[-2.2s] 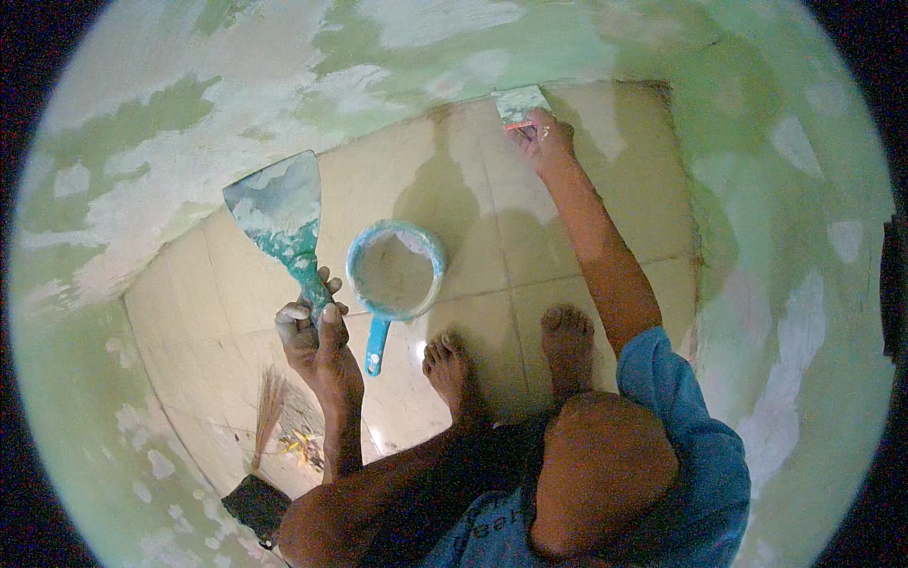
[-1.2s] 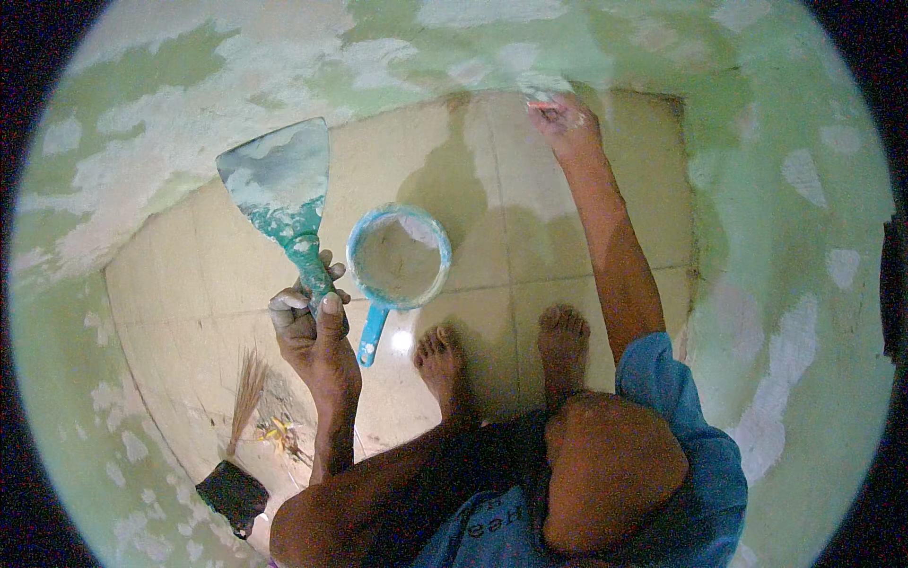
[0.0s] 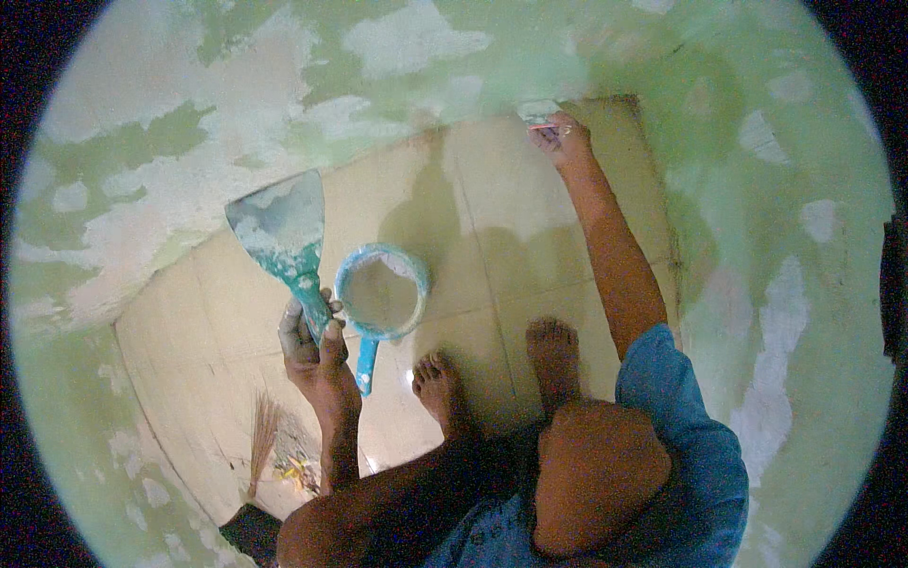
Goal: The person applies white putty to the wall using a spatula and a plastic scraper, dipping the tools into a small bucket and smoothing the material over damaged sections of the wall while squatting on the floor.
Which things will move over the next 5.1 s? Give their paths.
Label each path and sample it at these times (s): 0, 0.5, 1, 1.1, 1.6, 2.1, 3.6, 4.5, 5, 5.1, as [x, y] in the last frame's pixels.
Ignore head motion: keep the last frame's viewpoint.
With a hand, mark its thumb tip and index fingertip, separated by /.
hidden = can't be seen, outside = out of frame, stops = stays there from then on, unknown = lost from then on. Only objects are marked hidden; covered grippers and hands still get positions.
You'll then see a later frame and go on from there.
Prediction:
wide putty knife with teal handle: [291, 251] [291, 261] [286, 261] [274, 267] [282, 260] [288, 260] [379, 286] [193, 365] [170, 380] [160, 389]
small flat scraper with red edge: [541, 115] [535, 35] [513, 92] [492, 122] [581, 99] [503, 171] [551, 201] [195, 186] [204, 227] [202, 260]
small blue bucket with long handle: [380, 291] [380, 291] [380, 291] [380, 291] [380, 291] [380, 291] [386, 234] [180, 327] [159, 346] [151, 353]
left hand: [334, 323]/[307, 296] [334, 328]/[312, 302] [332, 318]/[317, 302] [323, 321]/[309, 308] [332, 317]/[316, 304] [330, 308]/[328, 304] [401, 331]/[392, 309] [219, 376]/[219, 369] [184, 375]/[185, 373] [174, 383]/[176, 382]
right hand: [549, 117]/[547, 115] [546, 43]/[551, 42] [519, 86]/[512, 93] [509, 128]/[502, 138] [560, 106]/[580, 101] [513, 187]/[506, 185] [569, 206]/[563, 211] [208, 185]/[198, 175] [201, 217]/[206, 217] [204, 255]/[207, 252]

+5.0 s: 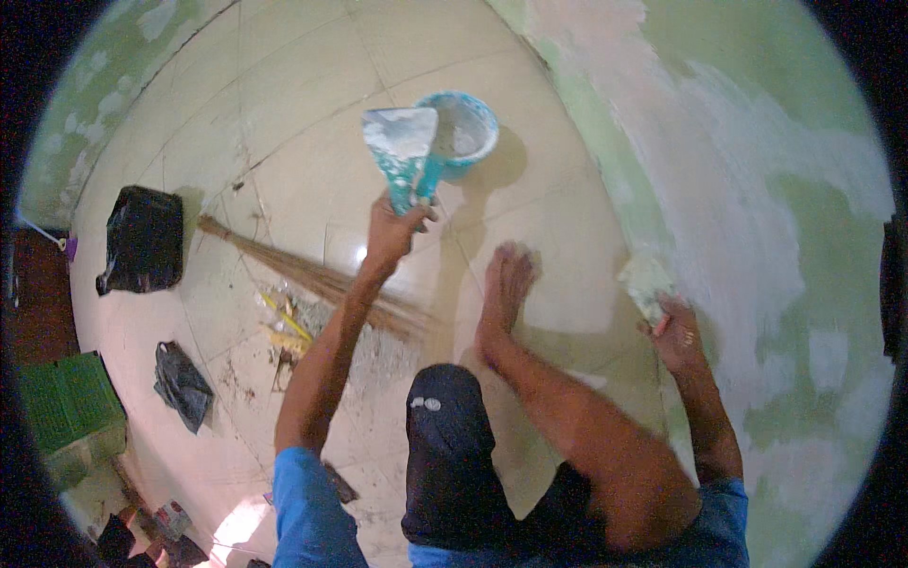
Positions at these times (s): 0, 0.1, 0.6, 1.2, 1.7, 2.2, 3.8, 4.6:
wide putty knife with teal handle: [403, 160] [371, 122] [337, 35] [346, 52] [442, 78] [433, 86] [475, 78] [484, 66]
small flat scraper with red edge: [648, 287] [600, 234] [529, 201] [504, 107] [432, 50] [408, 34] [389, 24] [387, 10]
small blue bucket with long handle: [458, 131] [432, 95] [386, 26] stops
left hand: [427, 205]/[424, 197] [397, 167]/[395, 162] [355, 63]/[351, 64] [357, 76]/[349, 67] [414, 106]/[440, 130] [407, 111]/[417, 143] [413, 79]/[424, 89] [403, 74]/[412, 86]
right hand: [665, 301]/[659, 295] [613, 266]/[610, 258] [547, 241]/[535, 240] [534, 153]/[535, 153] [462, 117]/[465, 117] [484, 119]/[470, 133] [451, 132]/[455, 129] [478, 76]/[461, 89]

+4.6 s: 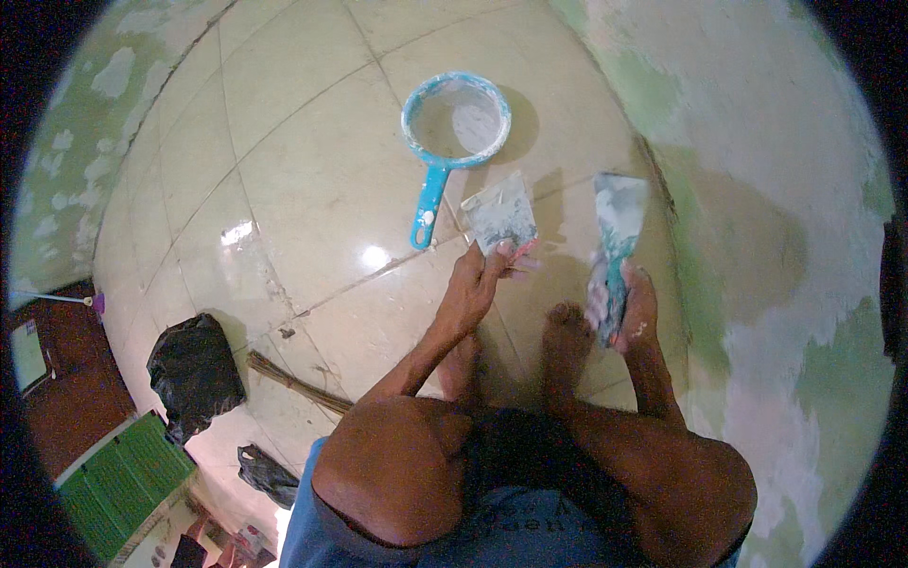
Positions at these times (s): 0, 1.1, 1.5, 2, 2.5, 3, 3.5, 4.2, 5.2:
wide putty knife with teal handle: [617, 239] [609, 200] [532, 72] [621, 192] [612, 221] [613, 222] [630, 227] [597, 173] [584, 212]
small flat scraper with red edge: [501, 217] [414, 225] [428, 236] [367, 234] [402, 151] [450, 149] stops
small blue bucket with long handle: [455, 121] [455, 121] [464, 128] [544, 181] [553, 185] [555, 180] [546, 178] [567, 174] [573, 202]
left hand: [504, 243]/[510, 238] [408, 239]/[417, 226] [425, 250]/[431, 238] [366, 254]/[355, 240] [414, 180]/[416, 165] [457, 201]/[451, 169] [503, 114]/[519, 126] [558, 97]/[553, 99] [582, 145]/[573, 147]
right hand: [611, 264]/[583, 269] [604, 227]/[600, 224] [513, 100]/[527, 98] [593, 212]/[597, 205] [586, 231]/[588, 229] [588, 231]/[587, 228] [642, 274]/[652, 241] [643, 202]/[635, 176] [573, 241]/[571, 228]

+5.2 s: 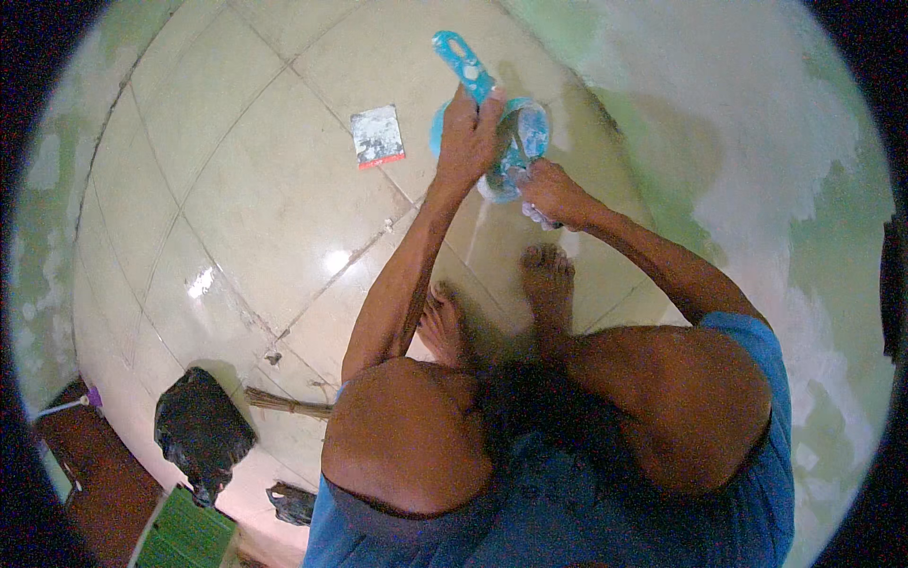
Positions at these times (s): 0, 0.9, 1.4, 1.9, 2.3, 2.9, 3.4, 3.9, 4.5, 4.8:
wide putty knife with teal handle: [519, 156] [492, 139] [482, 157] [490, 170] [495, 159] [509, 167] [499, 160] [509, 162] [519, 159] [539, 151]
small blue bucket with long handle: [505, 148] [475, 151] [478, 164] [482, 171] [485, 170] [492, 174] [481, 175] [493, 170] [499, 163] [486, 157]
left hand: [500, 91]/[492, 96] [414, 93]/[433, 106] [438, 101]/[455, 113] [458, 99]/[469, 115] [464, 98]/[472, 115] [471, 103]/[476, 118] [456, 104]/[459, 120] [458, 103]/[465, 117] [444, 114]/[454, 124] [416, 124]/[433, 133]
right hand: [516, 187]/[511, 175] [538, 149]/[532, 131] [521, 167]/[526, 158] [536, 152]/[520, 144] [544, 144]/[529, 134] [548, 156]/[547, 143] [532, 171]/[530, 157] [544, 180]/[547, 165] [545, 180]/[562, 179] [586, 157]/[607, 186]

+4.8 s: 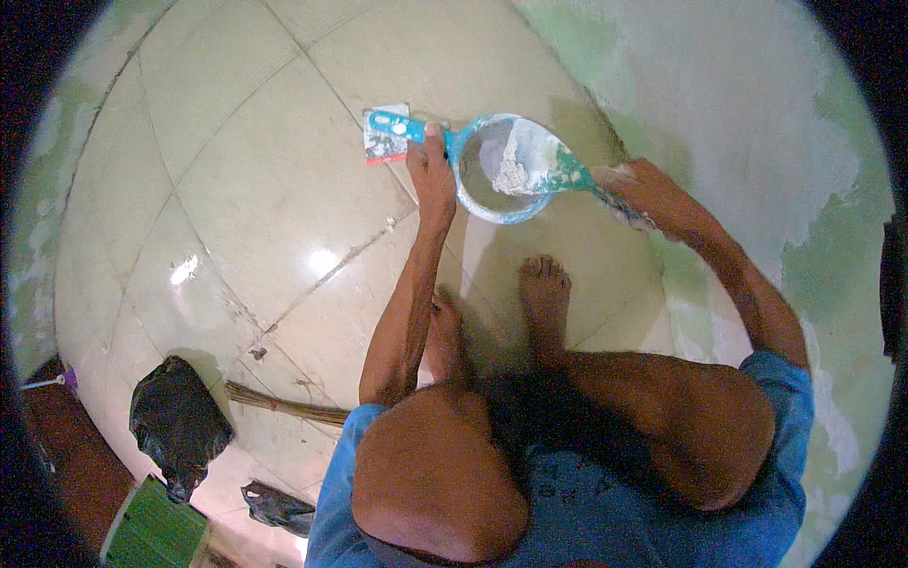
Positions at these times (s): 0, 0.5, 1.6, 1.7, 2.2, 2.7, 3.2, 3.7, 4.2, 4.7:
wide putty knife with teal handle: [550, 168] [555, 161] [545, 155] [548, 153] [558, 148] [560, 161] [557, 204] [577, 202] [557, 202] [566, 196]
small flat scraper with red edge: [384, 141] [384, 141] [388, 134] [389, 133] [400, 110] [495, 157] [505, 214] [469, 217] stops
left hand: [433, 128]/[447, 139] [467, 259]/[462, 252] [394, 153]/[355, 139] [394, 151]/[355, 135] [388, 112]/[373, 103] [477, 146]/[476, 124] [482, 219]/[471, 196] [453, 215]/[451, 196] [454, 217]/[455, 192] [442, 220]/[442, 195]
right hand: [596, 177]/[611, 206] [602, 199]/[583, 222] [571, 206]/[548, 205] [573, 204]/[549, 203] [567, 198]/[555, 193] [557, 169]/[559, 130] [569, 218]/[571, 191] [624, 228]/[597, 197] [610, 220]/[560, 191] [613, 211]/[568, 182]

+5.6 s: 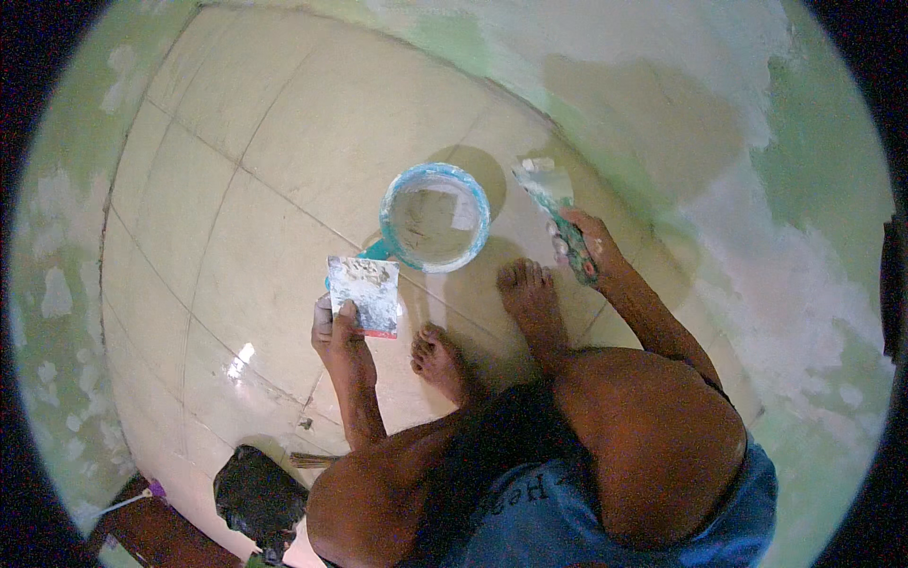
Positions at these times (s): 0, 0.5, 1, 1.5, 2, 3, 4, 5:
wide putty knife with teal handle: [553, 206] [537, 157] [525, 134] [532, 132] [551, 155] [611, 178] [536, 136] [537, 189]
left hand: [348, 305]/[346, 292] [348, 313]/[348, 300] [344, 312]/[343, 301] [342, 319]/[340, 310] [350, 310]/[349, 297] [350, 313]/[349, 302] stops
right hand: [567, 217]/[560, 222] [541, 150]/[534, 155] [527, 123]/[522, 126] [535, 115]/[533, 117] [548, 150]/[541, 156] [627, 173]/[620, 173] [539, 121]/[533, 123] [536, 186]/[525, 189]

